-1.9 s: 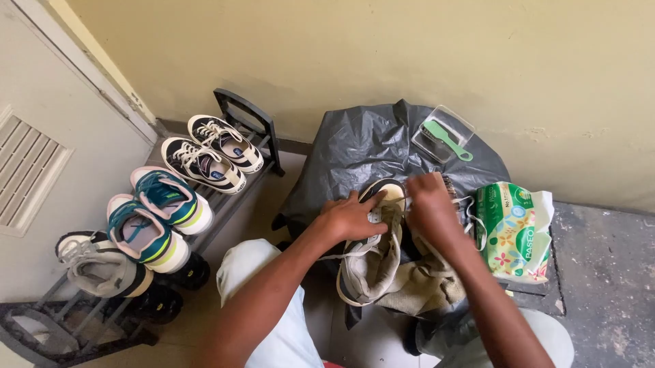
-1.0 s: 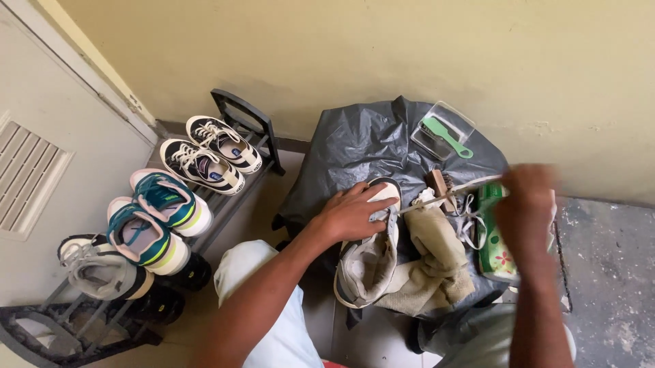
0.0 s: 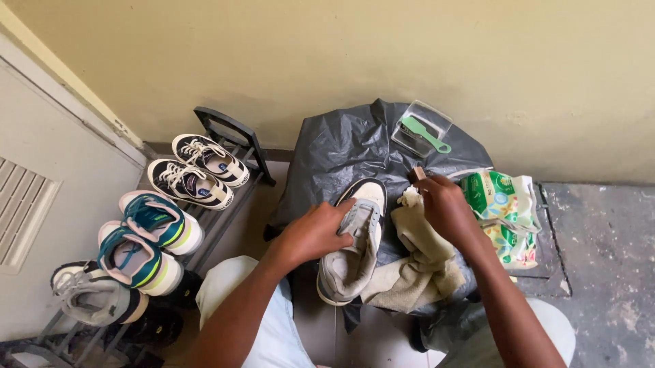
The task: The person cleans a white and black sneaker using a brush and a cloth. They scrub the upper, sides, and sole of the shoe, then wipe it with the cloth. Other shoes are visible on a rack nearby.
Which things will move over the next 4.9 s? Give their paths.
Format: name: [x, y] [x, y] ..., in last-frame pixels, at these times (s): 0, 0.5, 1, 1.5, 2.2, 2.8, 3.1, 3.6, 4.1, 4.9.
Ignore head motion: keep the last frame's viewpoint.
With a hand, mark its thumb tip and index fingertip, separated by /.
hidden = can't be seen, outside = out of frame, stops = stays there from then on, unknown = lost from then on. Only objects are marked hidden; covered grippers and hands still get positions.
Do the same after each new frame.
white and black sneaker: [351, 242] [353, 211] [349, 213] [348, 215] [343, 218] [345, 217] [343, 214] [344, 201] [352, 209] [349, 203]
green plastic brush: [424, 134] [428, 133] [442, 120] [449, 142] [445, 178] stops
wooden shoe brush: [420, 176] [420, 176] [420, 176] [420, 176] [420, 176] [420, 176] [420, 176] [422, 173] [444, 181] [486, 168]
left hand: [349, 240]/[355, 202] [345, 219]/[349, 191] [342, 209]/[342, 187] [342, 211]/[339, 189] [337, 212]/[334, 192] [339, 215]/[328, 217] [336, 210]/[326, 212] [355, 210]/[349, 206] [361, 215]/[348, 207] [357, 202]/[340, 186]
right hand: [428, 198]/[419, 192] [437, 155]/[450, 135] [453, 143]/[453, 147] [464, 159]/[464, 165] [453, 194]/[458, 189] [433, 149]/[434, 151] [441, 151]/[439, 148] [409, 193]/[425, 183] [425, 191]/[428, 185] [452, 177]/[448, 164]

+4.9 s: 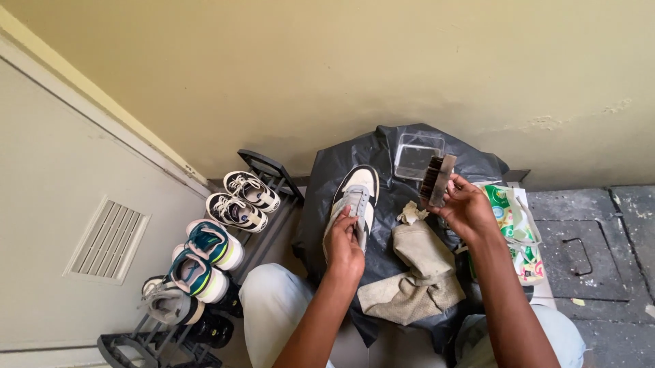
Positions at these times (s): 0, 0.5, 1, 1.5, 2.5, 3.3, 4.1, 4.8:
white and black sneaker: [352, 217] [370, 216] [376, 209] [360, 203] [366, 203] [357, 214] [353, 212] [351, 211]
wooden shoe brush: [437, 181] [423, 194] [394, 226] [394, 236] [416, 170] [420, 145] stops
left hand: [356, 216]/[346, 202] [350, 208]/[347, 219] [366, 197]/[368, 202] [354, 200]/[359, 199] [355, 205]/[357, 191] [355, 205]/[357, 198] [351, 211]/[353, 199] [344, 211]/[345, 199]
right hand: [450, 186]/[445, 173] [423, 197]/[421, 184] [402, 240]/[392, 225] [402, 253]/[389, 236] [414, 184]/[414, 163] [425, 153]/[429, 138] stops

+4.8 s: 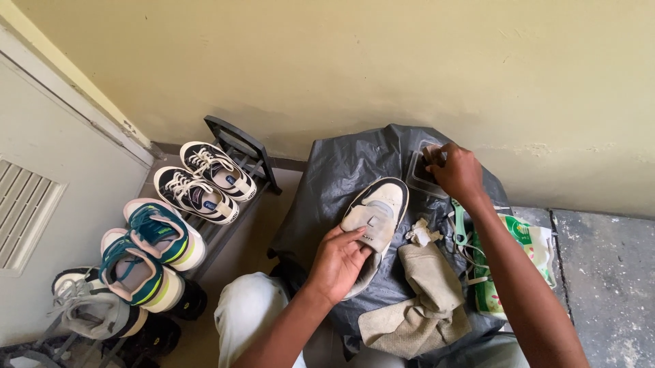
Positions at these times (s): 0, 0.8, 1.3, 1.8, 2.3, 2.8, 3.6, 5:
white and black sneaker: [372, 231] [374, 233] [377, 232] [379, 243] [378, 247] [385, 245] [381, 250] [375, 232]
wooden shoe brush: [433, 157] [441, 156] [409, 223] [404, 238] [399, 247] [373, 269] [403, 236] [421, 228]
left hand: [364, 230]/[364, 214] [367, 237]/[367, 221] [364, 244]/[368, 229] [359, 244]/[379, 241] [357, 245]/[379, 242] [357, 246]/[374, 242] [355, 238]/[380, 239] [358, 206]/[370, 206]
right hand: [432, 169]/[443, 154] [446, 168]/[446, 154] [419, 228]/[408, 193] [396, 246]/[393, 222] [399, 254]/[388, 232] [380, 264]/[376, 247] [392, 243]/[391, 222] [414, 239]/[422, 213]

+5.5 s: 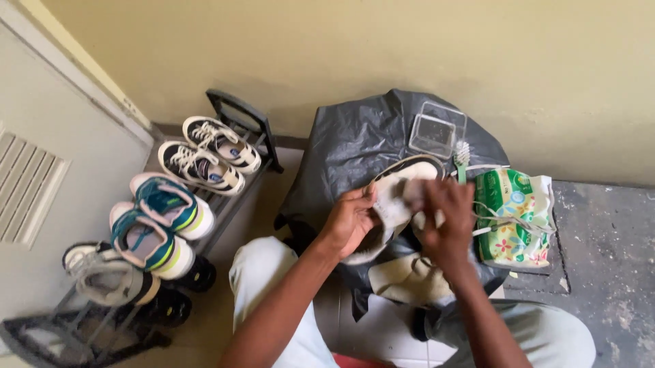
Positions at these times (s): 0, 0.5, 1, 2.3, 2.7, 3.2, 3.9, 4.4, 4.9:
white and black sneaker: [391, 206] [388, 211] [384, 210] [373, 214] [375, 210] [376, 216] [375, 213] [375, 213] [369, 214]
wooden shoe brush: [421, 194] [427, 192] [404, 199] [405, 185] [384, 203] [377, 183] [385, 202] [382, 194] [366, 177]
left hand: [371, 190]/[378, 195] [369, 191]/[379, 195] [369, 194]/[381, 195] [351, 185]/[373, 188] [349, 185]/[371, 189] [356, 185]/[374, 195] [332, 174]/[385, 185] [328, 173]/[379, 190] [326, 171]/[372, 188]
right hand: [412, 202]/[419, 182] [427, 206]/[426, 190] [405, 204]/[403, 188] [401, 198]/[406, 178] [390, 207]/[391, 187] [371, 191]/[380, 169] [381, 212]/[387, 188] [376, 207]/[380, 183] [360, 190]/[364, 166]

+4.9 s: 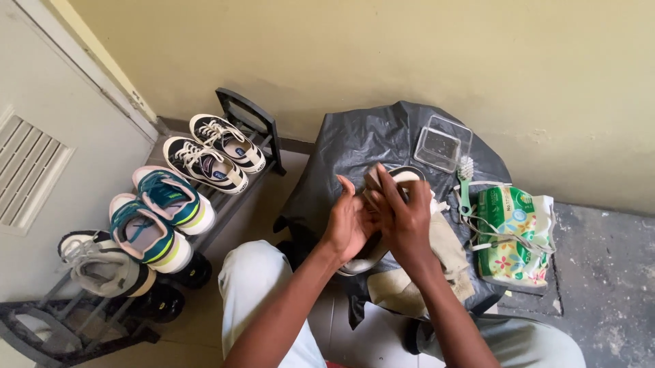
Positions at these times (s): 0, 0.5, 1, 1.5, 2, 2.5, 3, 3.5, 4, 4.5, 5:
white and black sneaker: [378, 220] [381, 223] [387, 223] [388, 221] [393, 222] [394, 222] [399, 219] [396, 221] [392, 223] [394, 220] [386, 220]
wooden shoe brush: [379, 183] [386, 181] [391, 189] [398, 201] [408, 212] [419, 228] [415, 217] [440, 184] [422, 183] [428, 195] [414, 183]
left hand: [338, 174]/[383, 194] [346, 181]/[393, 198] [354, 185]/[399, 202] [348, 183]/[396, 205] [350, 184]/[402, 206] [348, 187]/[404, 200] [388, 216]/[397, 210] [397, 229]/[401, 213] [396, 227]/[403, 215] [392, 215]/[396, 204] [382, 210]/[381, 201]
right hand: [372, 195]/[378, 172] [381, 193]/[389, 170] [387, 201]/[396, 178] [394, 212]/[402, 190] [403, 225]/[411, 201] [411, 239]/[420, 214] [408, 228]/[422, 204] [427, 197]/[441, 174] [416, 192]/[424, 169] [425, 205]/[432, 183] [412, 193]/[415, 169]

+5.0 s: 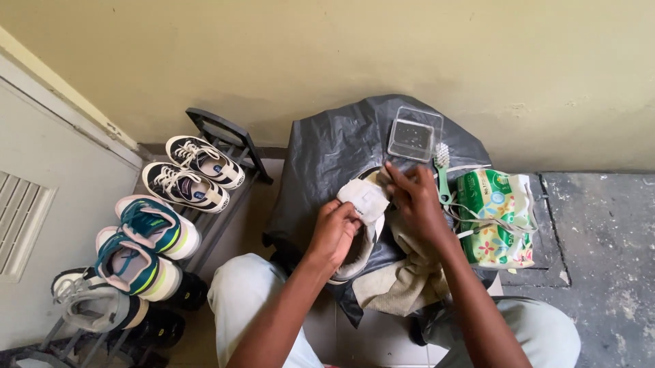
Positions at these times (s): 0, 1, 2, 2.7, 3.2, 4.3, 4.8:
white and black sneaker: [361, 222] [353, 221] [341, 242] [346, 240] [349, 238] stops
wooden shoe brush: [387, 179] [386, 194] [400, 207] [409, 203] [385, 210] [360, 221] [368, 198]
left hand: [356, 212]/[354, 204] [346, 216]/[339, 209] [380, 247]/[373, 250] [373, 281]/[348, 255] [371, 250]/[362, 227] [350, 230]/[354, 215] [345, 229]/[350, 215]
right hand: [387, 189]/[386, 165] [379, 208]/[391, 180] [398, 218]/[406, 189] [405, 216]/[411, 186] [382, 217]/[385, 191] [371, 229]/[365, 203] [369, 212]/[367, 189]

